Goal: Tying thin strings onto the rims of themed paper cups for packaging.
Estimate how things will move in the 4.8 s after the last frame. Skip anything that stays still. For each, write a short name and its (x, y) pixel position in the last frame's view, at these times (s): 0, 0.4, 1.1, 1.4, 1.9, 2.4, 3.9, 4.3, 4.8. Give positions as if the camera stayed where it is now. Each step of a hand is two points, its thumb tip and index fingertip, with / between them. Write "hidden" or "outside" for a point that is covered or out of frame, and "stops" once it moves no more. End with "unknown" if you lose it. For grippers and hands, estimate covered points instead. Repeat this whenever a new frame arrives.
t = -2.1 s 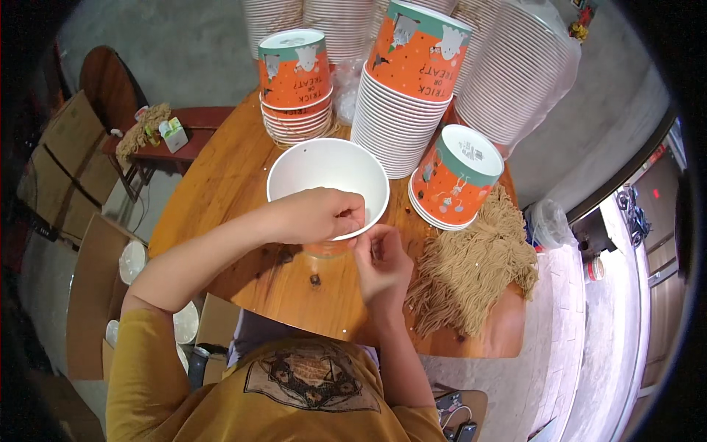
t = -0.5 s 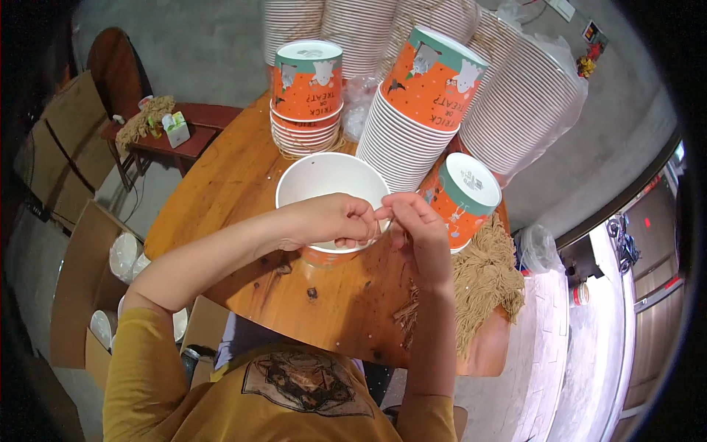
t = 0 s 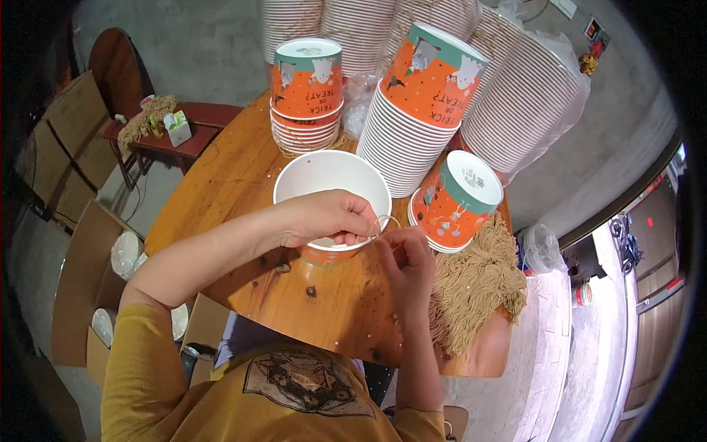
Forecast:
thin tan twine string: (388, 219) (379, 222) (383, 226) (378, 229) (374, 234) stops
left hand: (369, 235)/(372, 236) (371, 228)/(376, 221) (371, 228)/(387, 213) (368, 233)/(380, 223) (367, 231)/(365, 228) (372, 234)/(379, 220) (374, 238)/(386, 214) (362, 235)/(362, 228) (363, 232)/(357, 230)

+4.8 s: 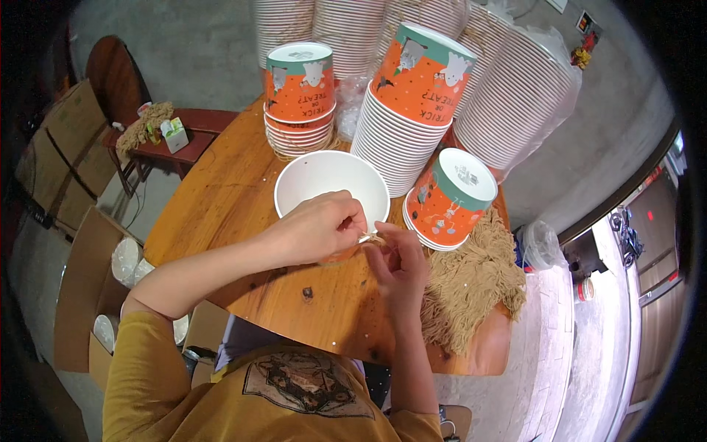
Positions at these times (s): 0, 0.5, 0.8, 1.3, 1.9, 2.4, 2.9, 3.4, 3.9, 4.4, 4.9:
orange Halloween paper cup with white inside: (331, 201) (331, 201) (331, 201) (331, 201) (333, 212) (322, 217) (322, 216) (327, 217) (335, 226) (320, 209) (280, 210)
thin tan twine string: (368, 236) (366, 236) (366, 237) (361, 238) (333, 235) (308, 218) (312, 220) (314, 215) (318, 223) (322, 200) (328, 198)
left hand: (357, 231)/(351, 230) (353, 227)/(345, 227) (353, 228)/(346, 227) (342, 222)/(338, 217) (294, 254)/(305, 244) (304, 229)/(300, 225) (311, 281)/(301, 238) (305, 228)/(303, 219) (298, 269)/(302, 263) (268, 240)/(275, 232) (255, 176)/(263, 167)
right hand: (372, 245)/(382, 236) (375, 257)/(385, 249) (366, 261)/(377, 251) (375, 260)/(378, 259) (356, 218)/(358, 213) (320, 209)/(325, 208) (325, 205)/(332, 206) (325, 204)/(330, 208) (333, 199)/(341, 205) (345, 178)/(344, 182) (397, 199)/(385, 199)

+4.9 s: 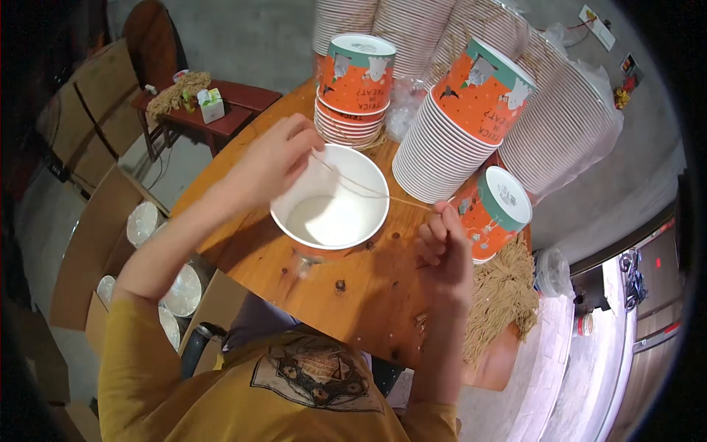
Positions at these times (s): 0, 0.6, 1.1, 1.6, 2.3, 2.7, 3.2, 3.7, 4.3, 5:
orange Halloween paper cup with white inside: (330, 200) (333, 202) (333, 202) (333, 202) (333, 207) (335, 208) (346, 207) stops
thin tan twine string: (381, 196) (387, 201) (388, 202) (386, 202) (387, 200) (388, 197) (382, 194) (382, 196) (377, 207) (345, 195)
left hand: (310, 161)/(320, 154) (336, 293)/(346, 277) (336, 288)/(342, 261) (328, 266)/(334, 249) (326, 255)/(337, 243) (340, 239)/(349, 226) (360, 220)/(357, 219) (386, 228)/(382, 228) (386, 241)/(386, 249) (383, 238)/(391, 239)
right hand: (447, 208)/(436, 206) (442, 239)/(436, 225) (344, 294)/(350, 269) (363, 276)/(374, 273) (367, 264)/(371, 269) (359, 260)/(367, 263) (373, 256)/(379, 253) (381, 252)/(387, 246) (400, 217)/(400, 214) (374, 253)/(387, 251)

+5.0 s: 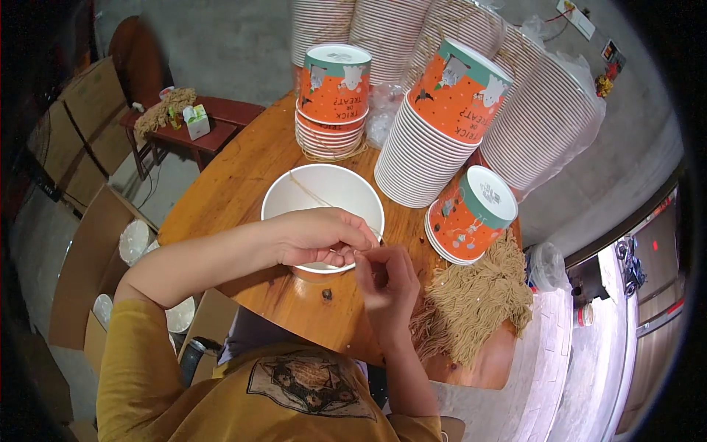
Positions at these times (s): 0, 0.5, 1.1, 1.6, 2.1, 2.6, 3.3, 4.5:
thin tan twine string: (326, 204) (324, 200) (312, 194) (323, 195) (327, 196) (335, 205) stops
left hand: (366, 245)/(374, 246) (358, 246)/(367, 241) (360, 250)/(366, 234) (351, 253)/(367, 236) (357, 249)/(373, 234) (351, 245)/(349, 243) (352, 241)/(357, 235) (354, 243)/(351, 238)
right hand: (357, 261)/(370, 258) (371, 270)/(371, 252) (365, 260)/(376, 257) (365, 263)/(375, 261) (366, 254)/(373, 254) (359, 259)/(369, 257) (366, 253)/(371, 252) (361, 259)/(370, 255)

